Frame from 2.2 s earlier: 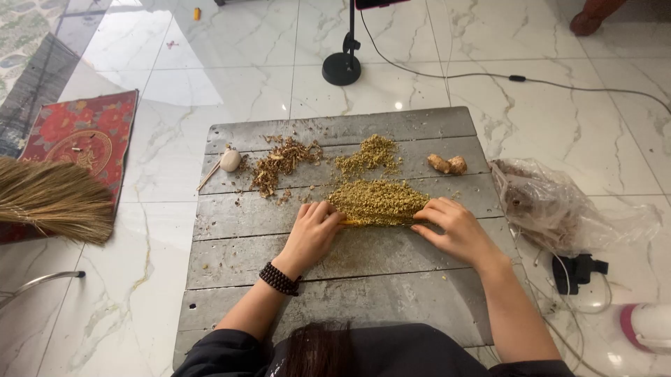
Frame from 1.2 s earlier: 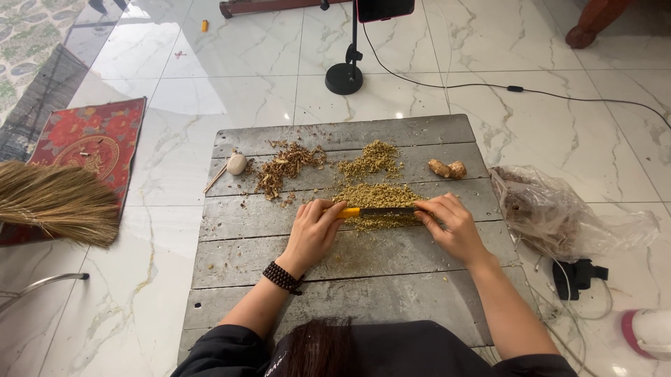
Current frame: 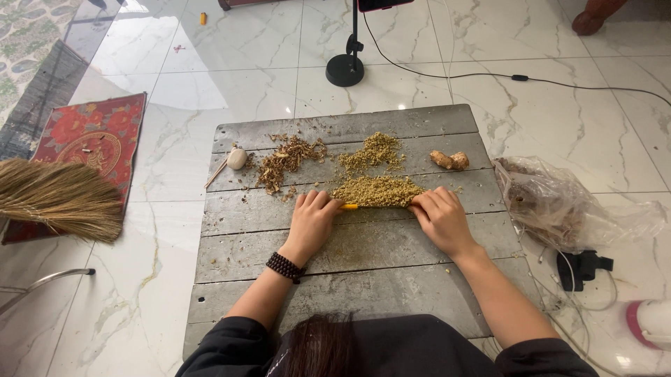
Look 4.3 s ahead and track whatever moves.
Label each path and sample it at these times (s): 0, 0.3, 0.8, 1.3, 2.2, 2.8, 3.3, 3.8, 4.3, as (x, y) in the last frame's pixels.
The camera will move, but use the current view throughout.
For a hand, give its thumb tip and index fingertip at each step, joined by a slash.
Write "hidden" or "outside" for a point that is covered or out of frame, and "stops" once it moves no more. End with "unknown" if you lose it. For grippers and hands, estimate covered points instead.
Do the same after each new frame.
left hand: (341, 209)/(340, 206) (344, 206)/(342, 203) (338, 206)/(345, 203) (330, 201)/(334, 199) (331, 199)/(335, 198) (331, 204)/(336, 200) (340, 207)/(339, 204) (341, 208)/(342, 203) (335, 198)/(337, 196)
right hand: (413, 207)/(413, 206) (415, 200)/(418, 201) (409, 210)/(409, 208) (404, 206)/(405, 205) (413, 217)/(402, 211) (417, 219)/(406, 211) (421, 223)/(408, 212) (424, 223)/(410, 213) (418, 223)/(405, 210)

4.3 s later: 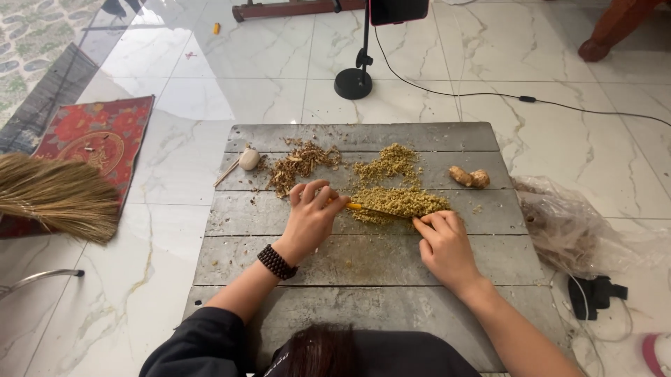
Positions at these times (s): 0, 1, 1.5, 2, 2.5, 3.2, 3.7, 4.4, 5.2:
left hand: (342, 205)/(344, 203) (341, 202)/(344, 197) (341, 202)/(347, 199) (340, 206)/(346, 201) (342, 207)/(346, 201) (342, 210)/(346, 204) (341, 212)/(346, 205) (341, 209)/(346, 204) (349, 216)/(352, 212)

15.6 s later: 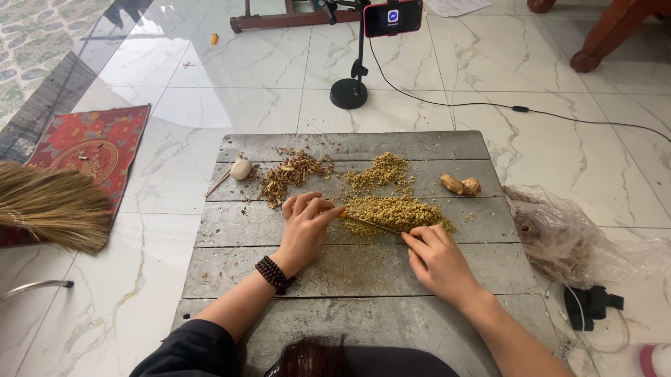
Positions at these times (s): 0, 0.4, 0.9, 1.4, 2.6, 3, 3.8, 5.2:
left hand: (329, 212)/(340, 210) (330, 213)/(344, 212) (337, 223)/(346, 221) (336, 223)/(344, 216) (341, 221)/(347, 212) (339, 220)/(344, 210) (332, 223)/(341, 214) (338, 217)/(345, 209)

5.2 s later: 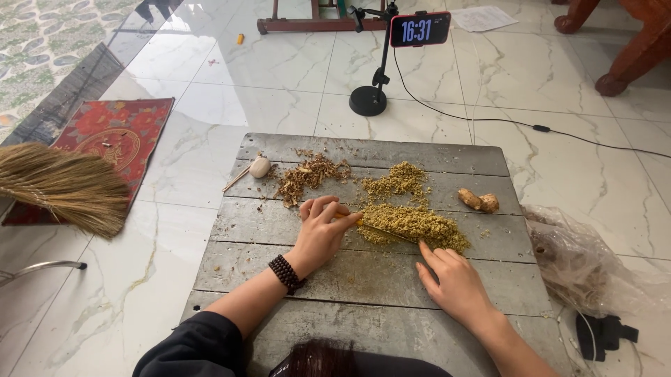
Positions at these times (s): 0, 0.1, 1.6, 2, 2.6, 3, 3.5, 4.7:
left hand: (353, 223)/(360, 215) (353, 228)/(360, 221) (350, 227)/(361, 217) (345, 230)/(361, 223) (355, 233)/(363, 223) (339, 220)/(362, 223) (351, 229)/(361, 221) (352, 222)/(362, 220)

